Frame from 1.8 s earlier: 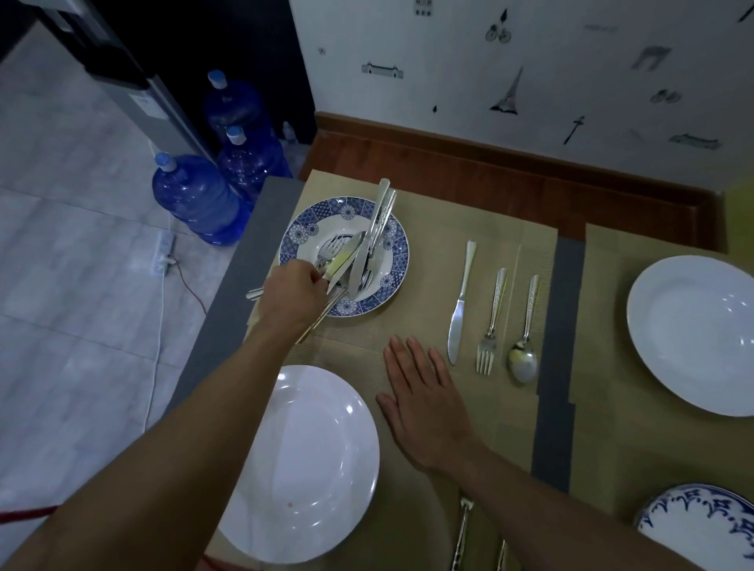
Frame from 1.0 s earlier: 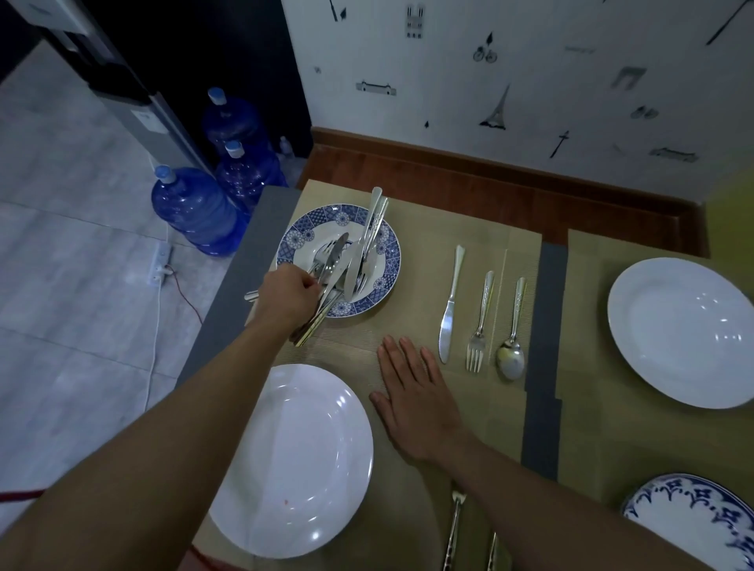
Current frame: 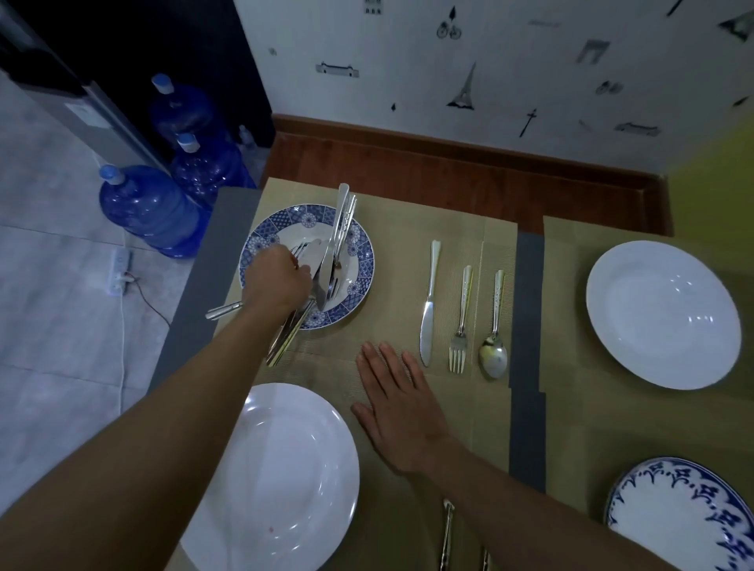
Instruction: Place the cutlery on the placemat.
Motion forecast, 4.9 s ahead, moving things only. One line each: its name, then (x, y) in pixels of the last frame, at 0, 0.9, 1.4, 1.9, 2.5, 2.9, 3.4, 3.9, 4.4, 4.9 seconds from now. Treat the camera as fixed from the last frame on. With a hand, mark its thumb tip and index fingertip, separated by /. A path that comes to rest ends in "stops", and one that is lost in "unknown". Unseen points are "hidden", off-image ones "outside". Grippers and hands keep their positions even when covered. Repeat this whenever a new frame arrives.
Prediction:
silver table knife: (295, 318) (304, 280) (392, 446) (405, 521) (404, 526) (407, 537) (405, 535) (416, 512) stops
left hand: (305, 264)/(293, 273) (304, 264)/(309, 275) (403, 427)/(405, 433) (417, 510)/(414, 509) (414, 530)/(430, 454) (417, 549)/(432, 466) (416, 549)/(428, 464) (424, 498)/(424, 447) (349, 345)/(342, 343) (283, 294)/(267, 302)
right hand: (358, 399)/(365, 355) (359, 401)/(364, 357) (490, 413)/(485, 385) (528, 432)/(538, 396) (527, 432)/(538, 397) (527, 431)/(538, 396) (526, 430)/(536, 396) (527, 423)/(534, 396) (451, 361)/(445, 346) (336, 295)/(339, 295)

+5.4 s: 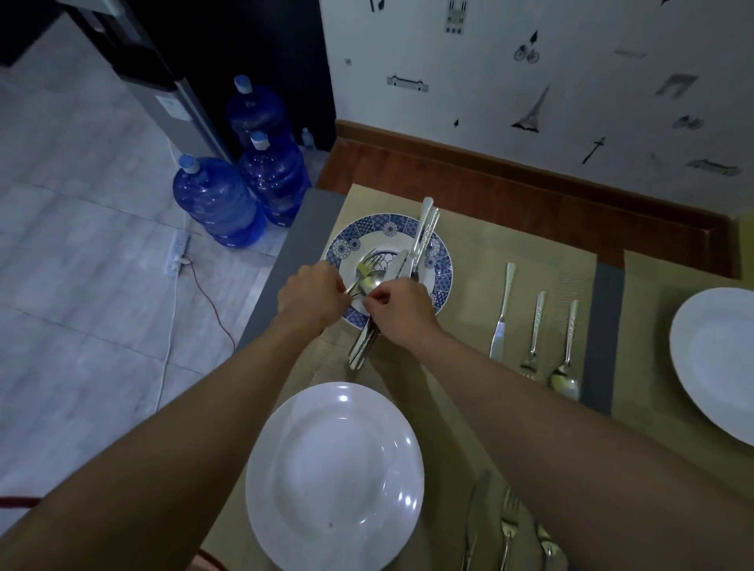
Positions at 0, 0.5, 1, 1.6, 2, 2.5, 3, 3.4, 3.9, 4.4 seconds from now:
silver fork: (424, 244) (424, 244) (427, 254) (438, 256) (439, 265) (431, 283) (435, 326) (526, 376) (596, 389) (636, 426)
silver spoon: (366, 332) (366, 332) (366, 332) (381, 298) (370, 307) (370, 316) (422, 327) (523, 381) (616, 394) (667, 433)
left hand: (350, 295)/(341, 296) (366, 281)/(358, 268) (383, 287)/(376, 277) (386, 307)/(370, 305) (368, 322)/(357, 318) (351, 319)/(351, 323) (448, 350)/(444, 339) (539, 385)/(527, 365) (607, 397)/(585, 369) (660, 436)/(631, 386)
right hand: (366, 296)/(366, 305) (428, 266)/(426, 266) (424, 270)/(422, 268) (429, 273)/(431, 266) (432, 282)/(432, 278) (429, 301)/(428, 299) (447, 342)/(447, 349) (536, 394)/(515, 391) (610, 410)/(585, 403) (657, 441)/(629, 423)

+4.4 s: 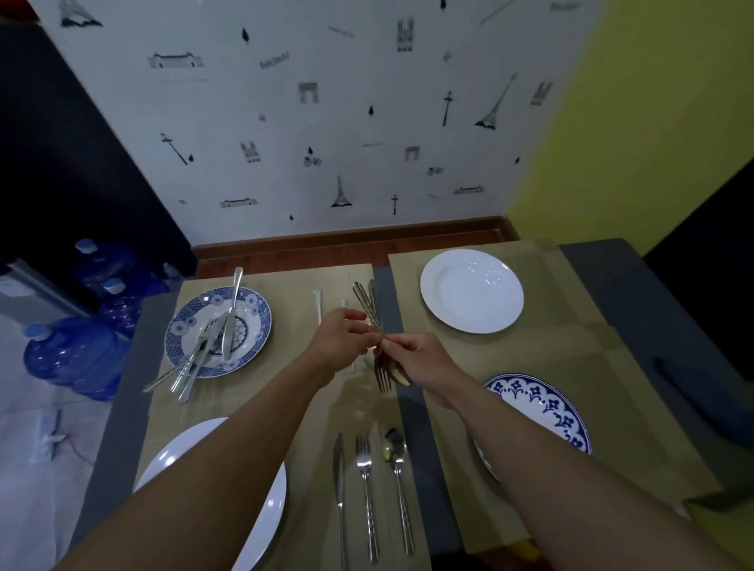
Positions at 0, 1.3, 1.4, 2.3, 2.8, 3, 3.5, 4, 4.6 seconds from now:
silver fork: (378, 341) (553, 291) (554, 291) (557, 294) (558, 294) (557, 294) (555, 286) stops
silver spoon: (379, 333) (567, 295) (568, 291) (574, 285) (571, 288) (572, 287) (576, 282) stops
left hand: (380, 337)/(365, 320) (556, 293)/(555, 286) (557, 290)/(555, 288) (565, 308)/(553, 277) (564, 308)/(553, 275) (564, 310)/(552, 276) (549, 277)/(537, 260) (459, 290)/(442, 270) (317, 344)/(300, 331)
right hand: (387, 343)/(376, 343) (571, 303)/(564, 299) (573, 299)/(565, 295) (581, 302)/(570, 282) (580, 308)/(568, 286) (581, 307)/(568, 286) (565, 279)/(563, 275) (471, 283)/(478, 263) (339, 359)/(342, 332)

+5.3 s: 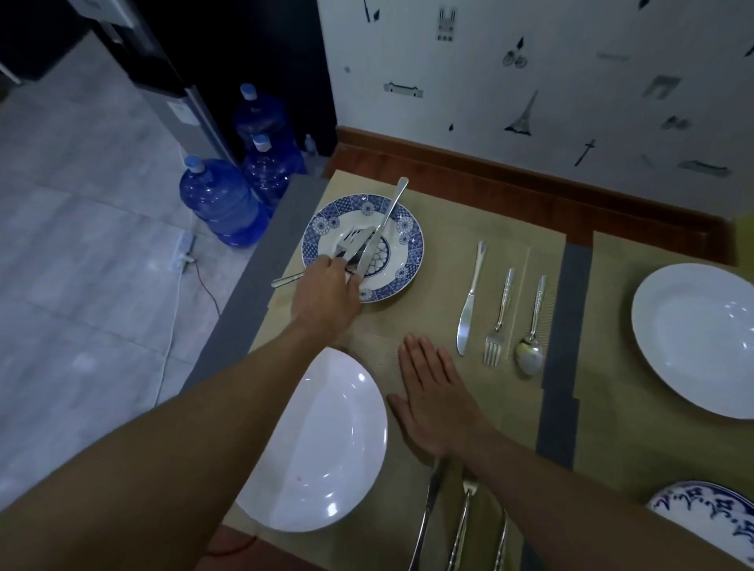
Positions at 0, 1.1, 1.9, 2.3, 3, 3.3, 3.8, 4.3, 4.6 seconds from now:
silver table knife: (381, 228) (386, 218) (434, 233) (556, 275) outside outside outside outside outside
left hand: (354, 274)/(344, 267) (383, 234)/(378, 238) (440, 244)/(432, 242) (567, 292)/(559, 288) outside outside outside outside outside
right hand: (394, 391)/(407, 349) (392, 391)/(408, 348) (410, 391)/(410, 342) (546, 415)/(545, 369) outside outside outside stops

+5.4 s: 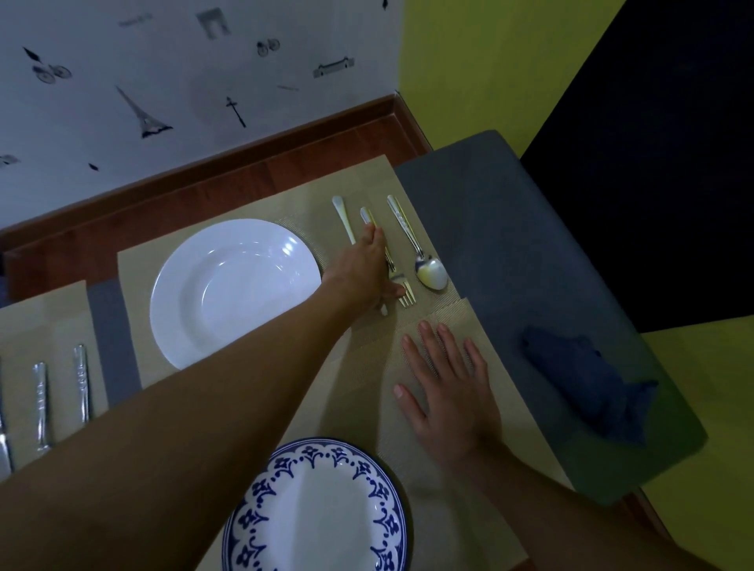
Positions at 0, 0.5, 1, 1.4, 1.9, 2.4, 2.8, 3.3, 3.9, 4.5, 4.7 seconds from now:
left hand: (402, 294)/(378, 222) (395, 289)/(381, 233) (279, 366)/(276, 323) (90, 465)/(85, 413) outside outside outside outside outside outside outside
right hand: (402, 384)/(413, 335) (403, 384)/(413, 336) (347, 371)/(363, 328) (151, 423)/(176, 359) outside outside outside outside outside outside (14, 469)/(17, 469)

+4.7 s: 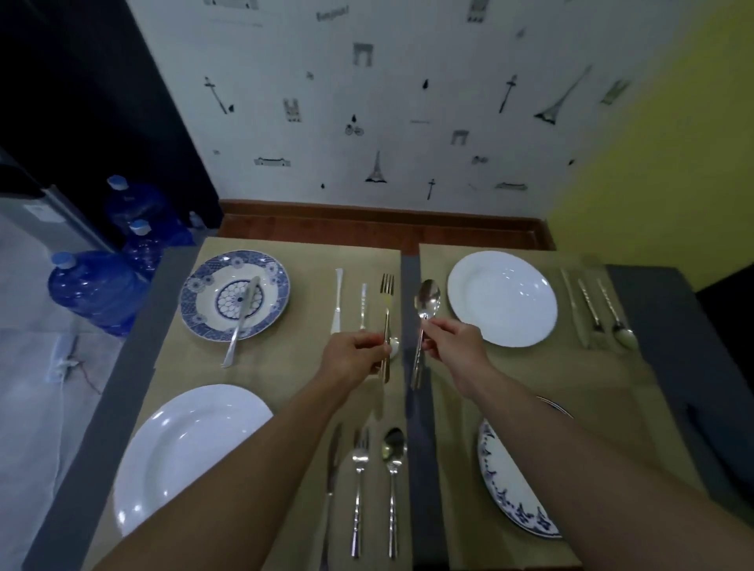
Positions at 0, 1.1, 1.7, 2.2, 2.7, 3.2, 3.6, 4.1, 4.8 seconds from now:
silver fork: (386, 326) (645, 442) (651, 456) (661, 458) (669, 459) (658, 452) (658, 452) (658, 452) hidden
silver spoon: (422, 330) (667, 453) (672, 459) (676, 455) (679, 455) (676, 430) (676, 430) (676, 430) hidden
left hand: (388, 349)/(383, 341) (648, 472)/(651, 470) (656, 463)/(639, 410) (666, 464)/(642, 412) (672, 465)/(650, 413) (642, 401)/(626, 368) (543, 363)/(525, 329) (377, 353)/(361, 325) (240, 320)/(233, 329)
right hand: (424, 323)/(419, 325) (667, 448)/(661, 451) (668, 454)/(660, 422) (676, 457)/(662, 419) (678, 452)/(666, 420) (651, 397)/(664, 372) (560, 359)/(570, 328) (390, 368)/(399, 329) (293, 414)/(302, 374)

